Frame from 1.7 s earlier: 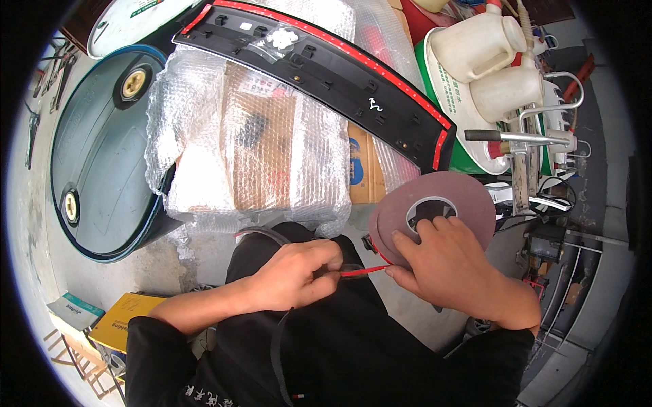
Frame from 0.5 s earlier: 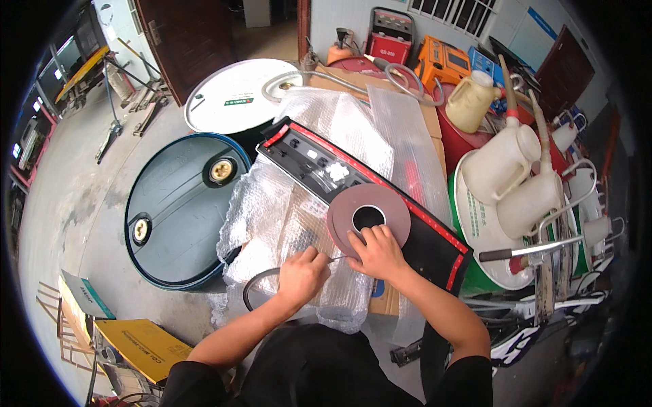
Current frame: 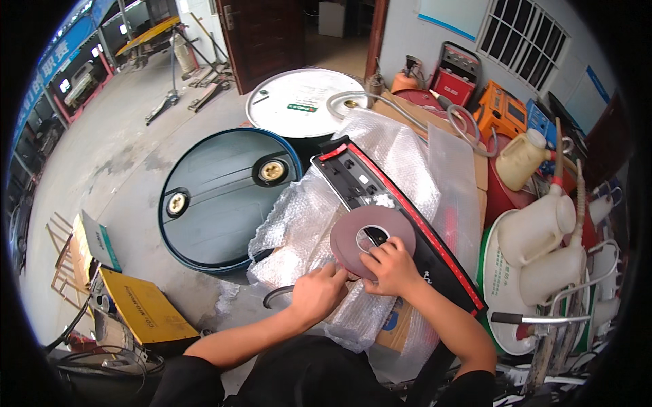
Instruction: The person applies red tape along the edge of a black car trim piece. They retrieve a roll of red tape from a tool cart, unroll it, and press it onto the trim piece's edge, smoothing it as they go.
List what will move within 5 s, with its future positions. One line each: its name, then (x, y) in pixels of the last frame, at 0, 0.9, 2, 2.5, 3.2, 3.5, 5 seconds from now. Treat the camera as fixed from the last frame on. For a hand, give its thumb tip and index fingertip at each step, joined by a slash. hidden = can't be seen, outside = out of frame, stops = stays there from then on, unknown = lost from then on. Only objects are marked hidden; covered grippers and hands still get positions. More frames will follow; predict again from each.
roll of red double-sided tape: (373, 238) (457, 251) stops
long black rubber strip: (279, 291) (336, 224) (311, 234) stops
left hand: (341, 284)/(340, 278) (420, 270)/(423, 264) (272, 341)/(268, 339) (221, 378)/(223, 379) (258, 393)/(262, 393) (231, 374)/(235, 375) (144, 201)/(145, 206)
right hand: (367, 279)/(364, 256) (435, 278)/(446, 260) (313, 297)/(318, 287) (201, 313)/(204, 308) (161, 324)/(166, 319) (161, 224)/(166, 224) (275, 117)/(280, 122)

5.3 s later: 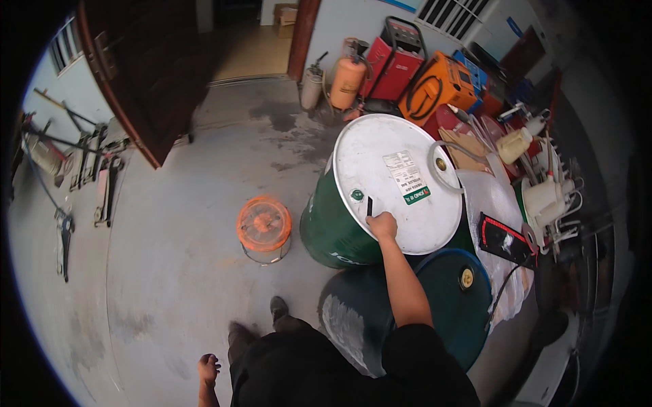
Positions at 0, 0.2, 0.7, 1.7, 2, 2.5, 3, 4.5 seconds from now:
small black cutter blade: (370, 207) (370, 208) (375, 206) outside outside (448, 406) (531, 342) (535, 258)
left hand: (212, 356)/(216, 357) (199, 336)/(202, 337) (167, 268)/(169, 271) (230, 322)/(227, 320) (253, 347)/(253, 347) outside (502, 356)/(500, 353) (522, 259)/(517, 260)
right hand: (369, 219)/(377, 222) (370, 223)/(376, 226) (376, 225)/(380, 229) outside outside (445, 405)/(446, 404) (527, 336)/(526, 336) (528, 259)/(529, 257)

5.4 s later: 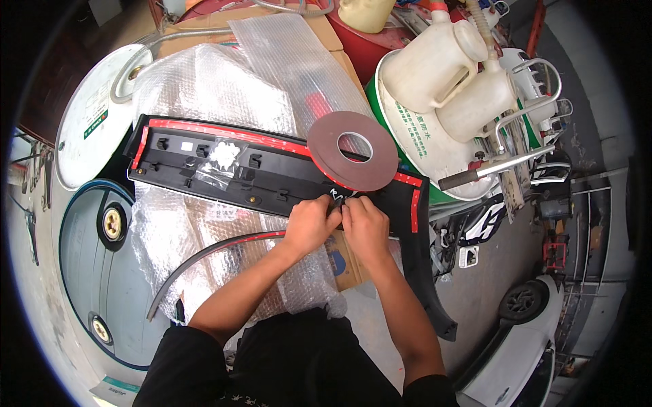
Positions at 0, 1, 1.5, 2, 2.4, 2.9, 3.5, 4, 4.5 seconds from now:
roll of red double-sided tape: (352, 150) (352, 150) (352, 150) (352, 150) (352, 139) (357, 142) (367, 143) stops
small black cutter blade: (341, 207) (378, 232) (362, 234) stops
left hand: (339, 209)/(329, 209) (328, 204)/(324, 204) (328, 204)/(324, 207) (333, 205)/(326, 204) (338, 226)/(333, 220) (340, 217)/(333, 216) (353, 209)/(346, 202) (328, 156)/(333, 160) (329, 159)/(325, 162)
right hand: (344, 208)/(350, 208) (377, 206)/(382, 202) (360, 205)/(365, 196) (342, 203)/(344, 200) (351, 188)/(353, 189) (373, 185)/(373, 175) (359, 174)/(363, 153) (351, 172)/(350, 150) (348, 169)/(350, 152)

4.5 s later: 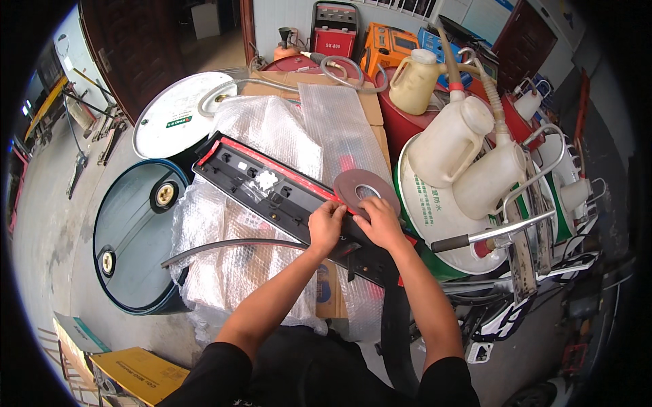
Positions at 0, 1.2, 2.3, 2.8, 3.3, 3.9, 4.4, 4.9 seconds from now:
roll of red double-sided tape: (367, 193) (349, 168) stops
long black rubber strip: (247, 241) (247, 241) (214, 248) (211, 250) (214, 261) (216, 269) (225, 276) (223, 274)
left hand: (343, 206)/(340, 209) (179, 288)/(178, 284) (161, 240)/(169, 234) (170, 245)/(176, 238) (175, 259)/(178, 251) (200, 285)/(188, 266) stops
right hand: (356, 218)/(361, 205) (284, 210)/(286, 193) (220, 253)/(219, 251) (207, 256)/(210, 253) (200, 265)/(201, 260) (198, 280)/(187, 271) (203, 287)/(191, 283) (203, 282)/(193, 272)

